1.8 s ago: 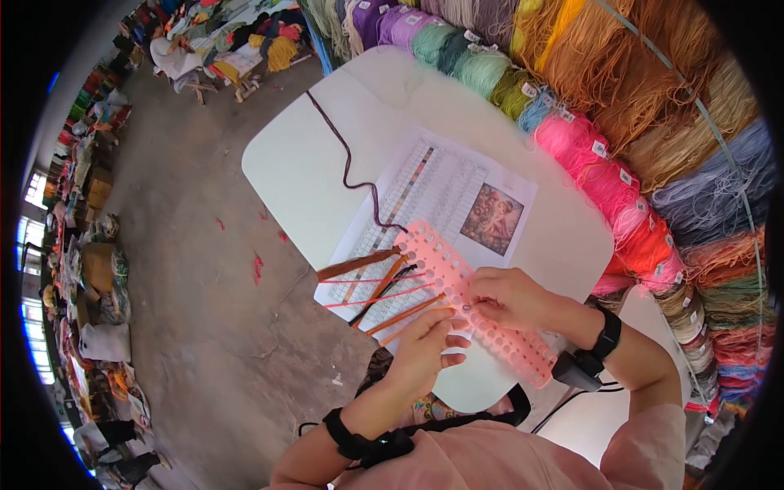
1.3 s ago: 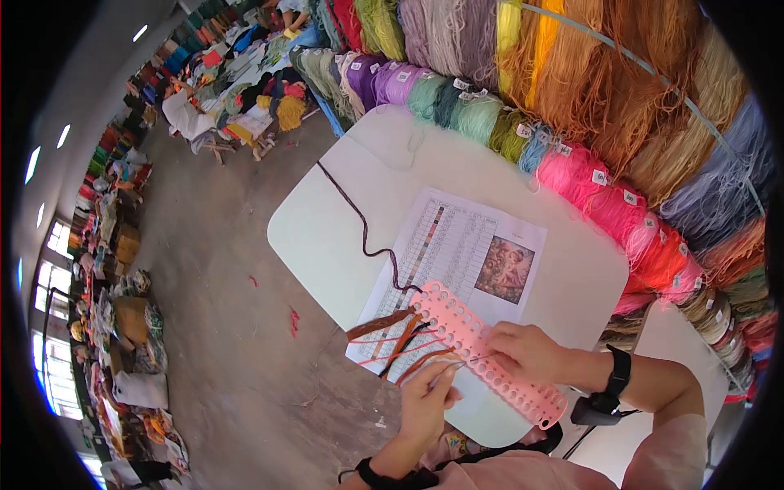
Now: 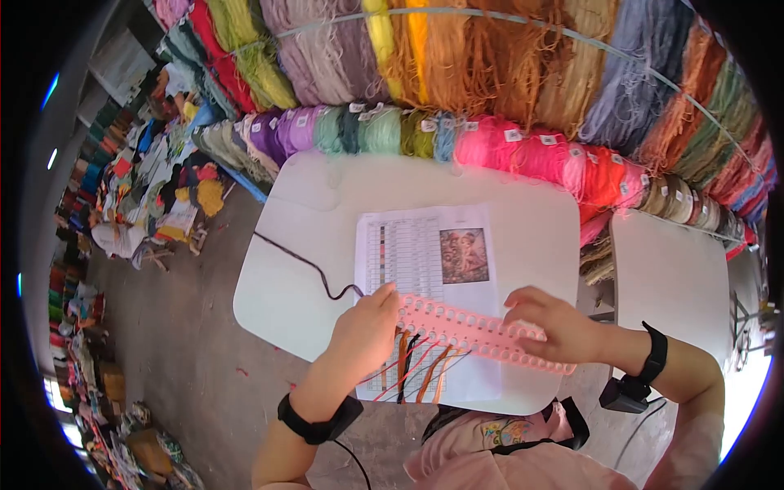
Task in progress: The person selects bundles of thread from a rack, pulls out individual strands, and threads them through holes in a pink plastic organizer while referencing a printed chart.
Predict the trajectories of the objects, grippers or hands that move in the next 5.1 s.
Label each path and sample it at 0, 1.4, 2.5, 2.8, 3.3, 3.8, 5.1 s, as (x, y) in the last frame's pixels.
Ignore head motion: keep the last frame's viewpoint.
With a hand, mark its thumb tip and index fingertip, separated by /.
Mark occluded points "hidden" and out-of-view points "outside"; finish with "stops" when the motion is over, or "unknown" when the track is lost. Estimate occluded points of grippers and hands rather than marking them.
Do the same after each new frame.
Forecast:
pink plastic thread organizer: (472, 332) hidden (487, 337) (487, 337) (487, 337) (487, 337) (474, 338)
grey-blue thread strand: hidden (625, 4) outside (246, 355) outside (224, 391) (448, 303)
left hand: (388, 319)/(393, 297) outside outside (196, 403)/(204, 415) outside (250, 434)/(262, 430) (484, 357)/(493, 354)
right hand: (525, 344)/(513, 324) (661, 11)/(656, 8) (686, 55)/(677, 47) (649, 111)/(641, 100) outside/(187, 489) unknown

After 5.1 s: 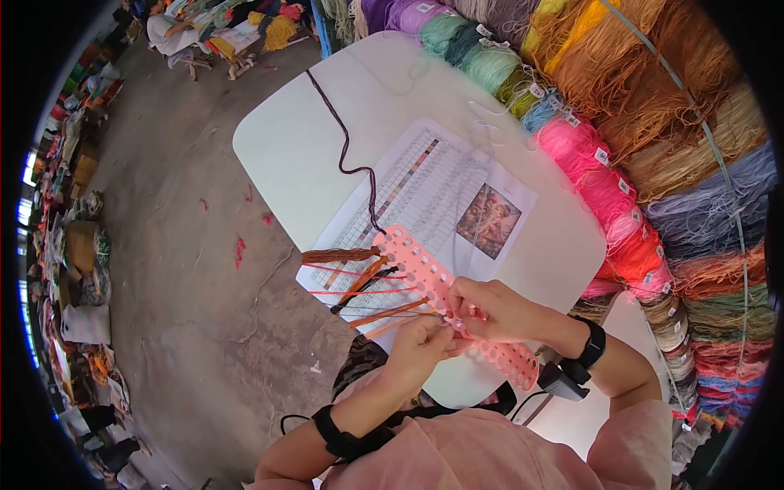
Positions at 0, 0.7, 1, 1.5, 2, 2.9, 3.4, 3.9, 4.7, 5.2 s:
pink plastic thread organizer: (451, 301) (443, 306) (442, 304) (441, 301) (436, 287) (459, 294) (506, 338) stops
grey-blue thread strand: (457, 251) (466, 266) (410, 327) (416, 315) (416, 315) (416, 315) hidden hidden hidden hidden
left hand: (451, 327)/(461, 330) (416, 346)/(433, 335) (354, 354)/(362, 357) (237, 279)/(241, 262) (391, 225)/(414, 202) (395, 209)/(408, 191) (504, 25)/(505, 19) outside unknown
right hand: (469, 325)/(459, 307) (470, 327)/(459, 309) (453, 339)/(447, 314) (454, 346)/(450, 319) (461, 342)/(459, 313) (488, 297)/(487, 271) (624, 26)/(612, 15) outside unknown

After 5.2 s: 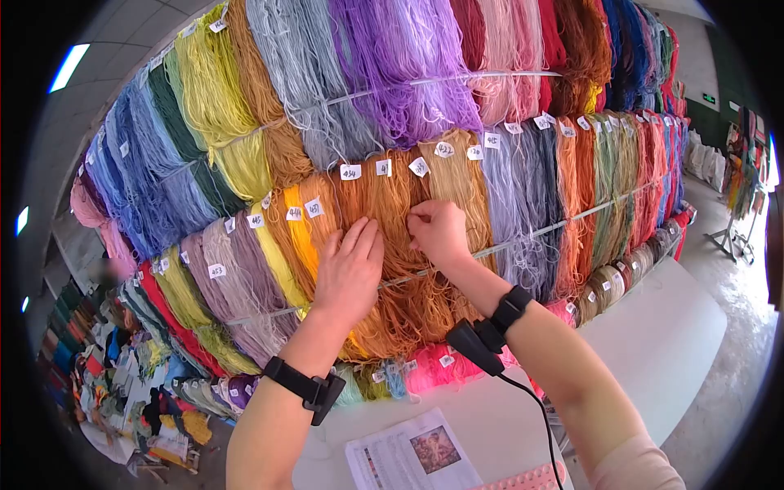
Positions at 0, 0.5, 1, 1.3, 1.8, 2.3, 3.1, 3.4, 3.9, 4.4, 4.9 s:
golden-brown thread strands: hidden hidden hidden hidden hidden hidden (407, 239) (430, 225) (386, 211) (369, 289) (400, 270)
left hand: (365, 266)/(375, 235) (405, 219)/(414, 215) (416, 216)/(422, 214) (454, 295)/(465, 281) (381, 287)/(388, 265) (377, 239)/(387, 217) (392, 251)/(397, 237) (418, 212)/(432, 217) (376, 245)/(377, 255) (187, 489)/outside (321, 262)/(339, 257)
right hand: (413, 216)/(411, 216) (442, 206)/(433, 207) (472, 208)/(467, 206) (425, 237)/(411, 229) (425, 229)/(421, 225) (419, 220)/(413, 221) (433, 232)/(428, 234) (441, 232)/(435, 235) (429, 240)/(422, 239) (408, 230)/(410, 225) (439, 224)/(436, 226)

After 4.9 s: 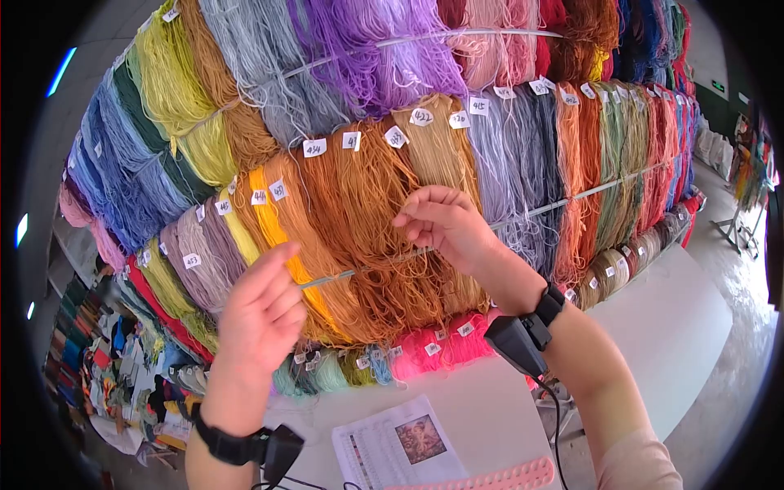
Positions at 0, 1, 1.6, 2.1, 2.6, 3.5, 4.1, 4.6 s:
golden-brown thread strands: (361, 260) (362, 265) (345, 268) (363, 226) outside hidden outside (438, 442)
left hand: (271, 254)/(291, 247) (198, 479)/(200, 483) (250, 321)/(266, 319) (338, 215)/(353, 225) unknown
right hand: (412, 204)/(408, 207) (390, 203)/(385, 197) (387, 195)/(386, 199) (385, 228)/(372, 224) (365, 213)/(359, 189) unknown

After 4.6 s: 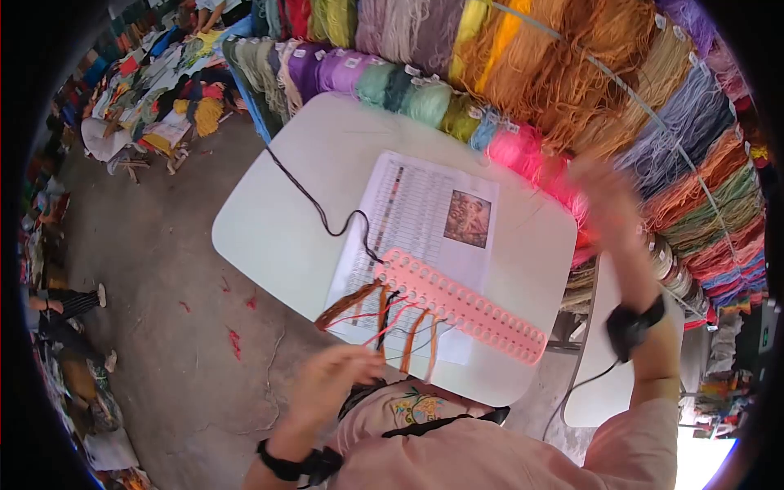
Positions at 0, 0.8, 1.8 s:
pink plastic thread organizer: (463, 306) (446, 319) (438, 318)
golden-brown thread strands: (539, 214) (495, 234) (500, 246)
left hand: (353, 358)/(365, 351) (445, 338)/(452, 344) (441, 337)/(448, 340)
right hand: (587, 179)/(580, 177) (471, 337)/(462, 322) (450, 353)/(450, 332)

